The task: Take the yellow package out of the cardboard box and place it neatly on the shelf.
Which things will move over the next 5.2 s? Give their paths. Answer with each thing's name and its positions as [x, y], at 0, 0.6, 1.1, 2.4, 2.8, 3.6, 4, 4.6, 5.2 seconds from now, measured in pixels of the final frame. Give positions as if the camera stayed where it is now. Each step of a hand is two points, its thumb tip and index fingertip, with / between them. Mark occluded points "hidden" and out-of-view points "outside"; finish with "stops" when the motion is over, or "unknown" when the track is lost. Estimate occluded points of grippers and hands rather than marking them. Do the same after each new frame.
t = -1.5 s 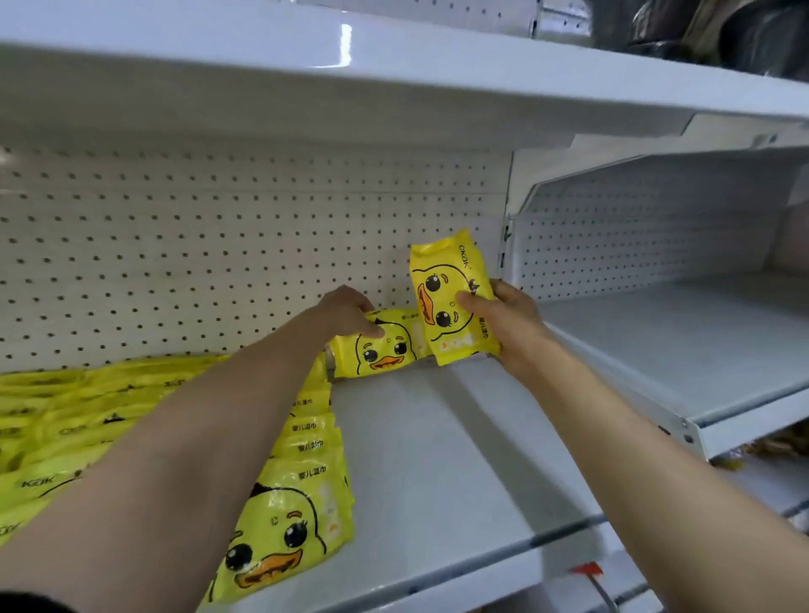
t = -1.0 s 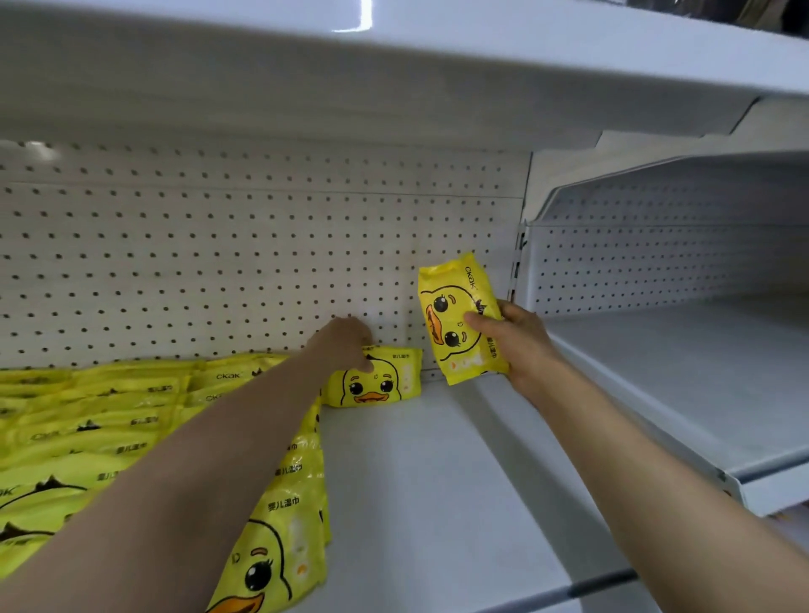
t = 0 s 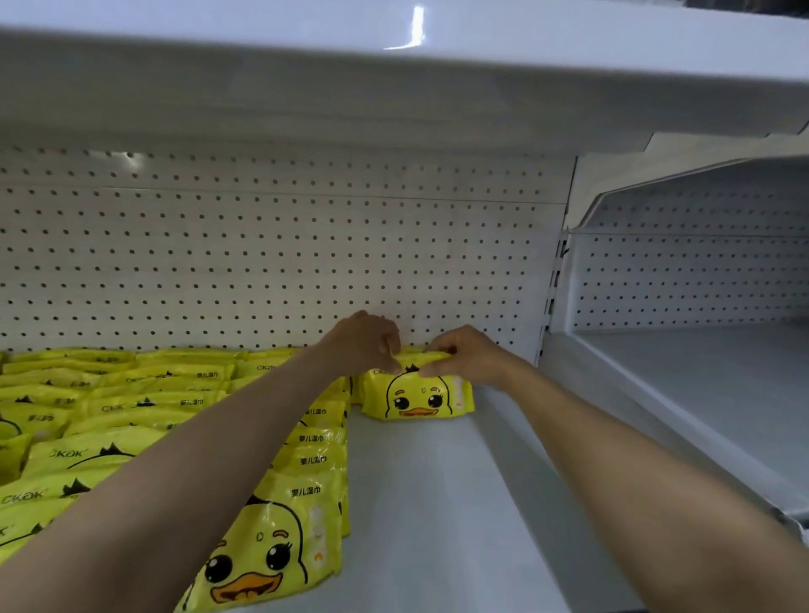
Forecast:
yellow duck wipes pack: [417, 389] [400, 387] [416, 375] stops
left hand: [400, 372]/[393, 355] [390, 389]/[379, 349] [310, 371]/[304, 326] unknown
right hand: [419, 376]/[421, 361] [417, 387]/[422, 354] [369, 366]/[373, 328] unknown

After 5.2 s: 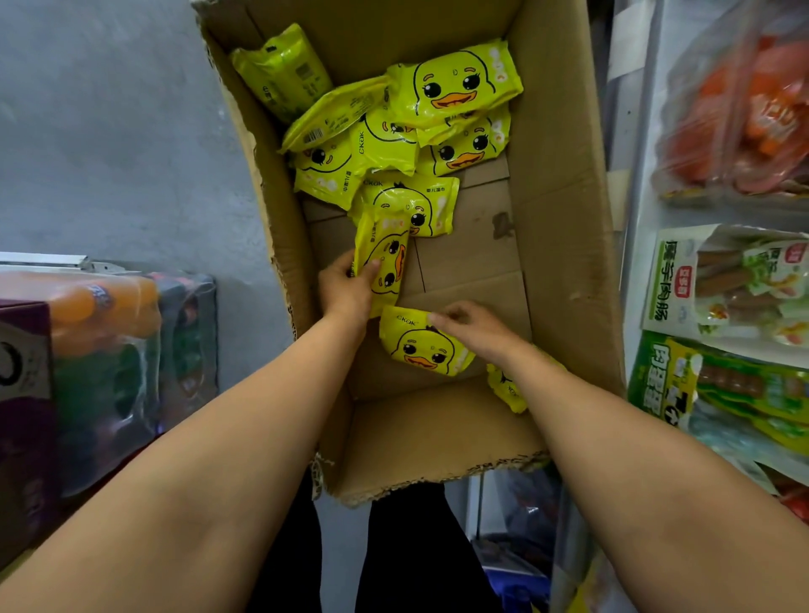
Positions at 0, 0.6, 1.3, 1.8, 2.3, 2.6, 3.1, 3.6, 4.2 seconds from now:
yellow duck wipes pack: [383, 259] [402, 257] hidden hidden hidden hidden hidden hidden hidden
yellow duck wipes pack: [425, 341] [490, 314] hidden hidden hidden hidden hidden hidden hidden
left hand: [378, 263]/[373, 251] [397, 255]/[390, 232] unknown
right hand: [429, 322]/[440, 319] [492, 314]/[509, 308] unknown

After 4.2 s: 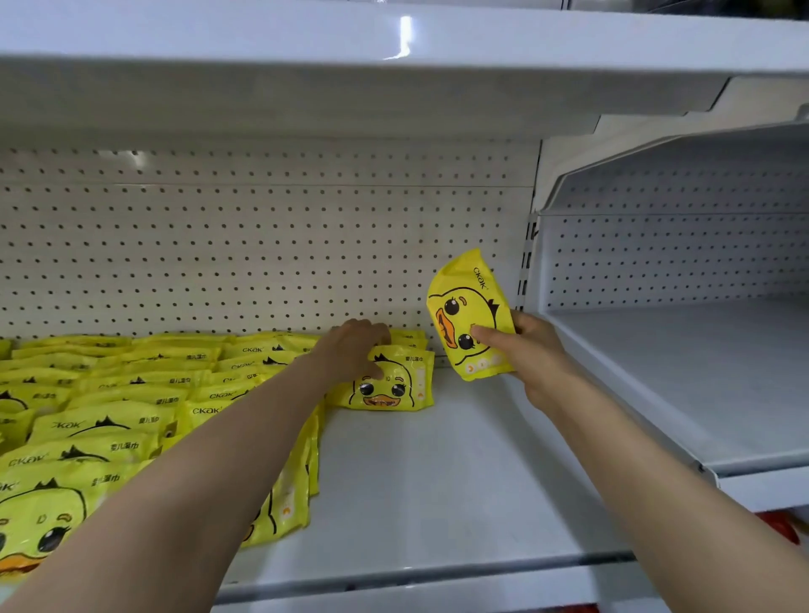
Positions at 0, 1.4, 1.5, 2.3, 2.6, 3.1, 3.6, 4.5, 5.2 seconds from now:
yellow duck wipes pack: [470, 316] [397, 383] [387, 389] [379, 398] [368, 394] [368, 394] hidden hidden hidden
left hand: [383, 374]/[386, 339] [391, 367]/[388, 330] [380, 381]/[378, 345] [367, 384]/[359, 353] [340, 375]/[337, 335] outside unknown
right hand: [470, 333]/[474, 320] [407, 381]/[409, 352] [397, 387]/[398, 356] [388, 387]/[391, 348] [386, 365]/[382, 332] outside unknown

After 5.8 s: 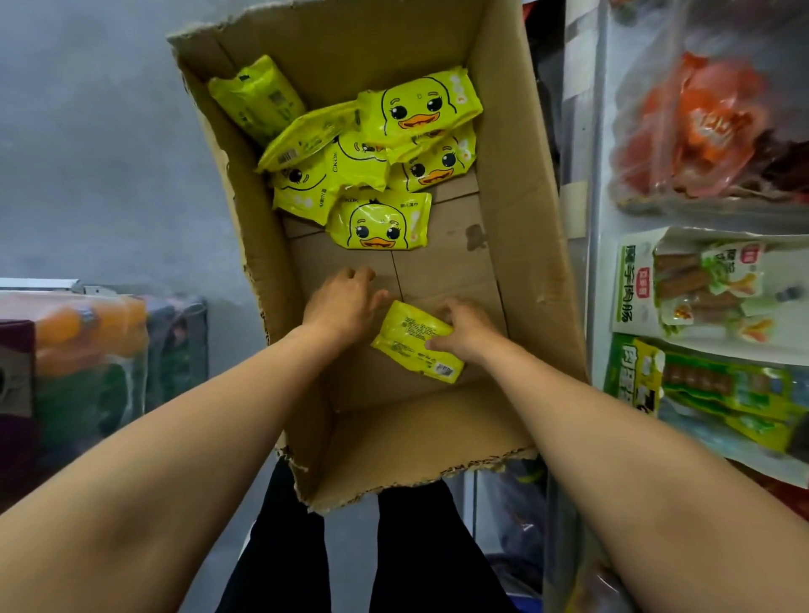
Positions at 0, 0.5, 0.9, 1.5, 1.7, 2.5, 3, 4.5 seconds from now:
yellow duck wipes pack: [379, 221] [379, 221] [392, 217] [396, 238] [405, 264] [399, 329] hidden hidden
yellow duck wipes pack: [418, 341] [411, 352] [409, 285] [402, 316] [412, 333] [503, 365] hidden hidden
left hand: [383, 291]/[369, 277] [379, 282]/[366, 265] [375, 241]/[377, 206] [388, 264]/[361, 234] [401, 277]/[375, 254] [396, 293]/[397, 294] unknown
right hand: [425, 348]/[439, 317] [422, 363]/[435, 335] [415, 319]/[429, 304] [407, 333]/[429, 312] [416, 350]/[432, 327] [478, 381]/[493, 351] unknown

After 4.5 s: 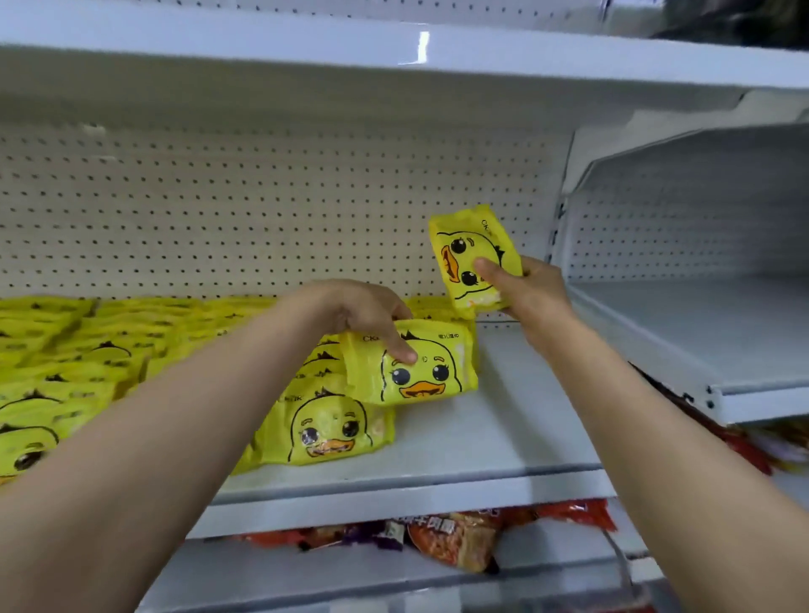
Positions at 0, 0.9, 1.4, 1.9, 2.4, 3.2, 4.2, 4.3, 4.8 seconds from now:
yellow duck wipes pack: [411, 363] [436, 360] [436, 362] hidden hidden hidden hidden hidden hidden
yellow duck wipes pack: [475, 259] [526, 286] [513, 311] [453, 374] [446, 375] [443, 372] hidden hidden hidden
left hand: [413, 363]/[413, 342] [429, 365]/[432, 328] [431, 326]/[414, 297] [443, 374]/[441, 337] [424, 375]/[419, 335] [315, 317]/[304, 266] unknown
right hand: [473, 262]/[480, 265] [523, 294]/[529, 292] [517, 321]/[522, 308] [452, 375]/[453, 355] [442, 371]/[441, 339] [363, 287]/[364, 255] unknown

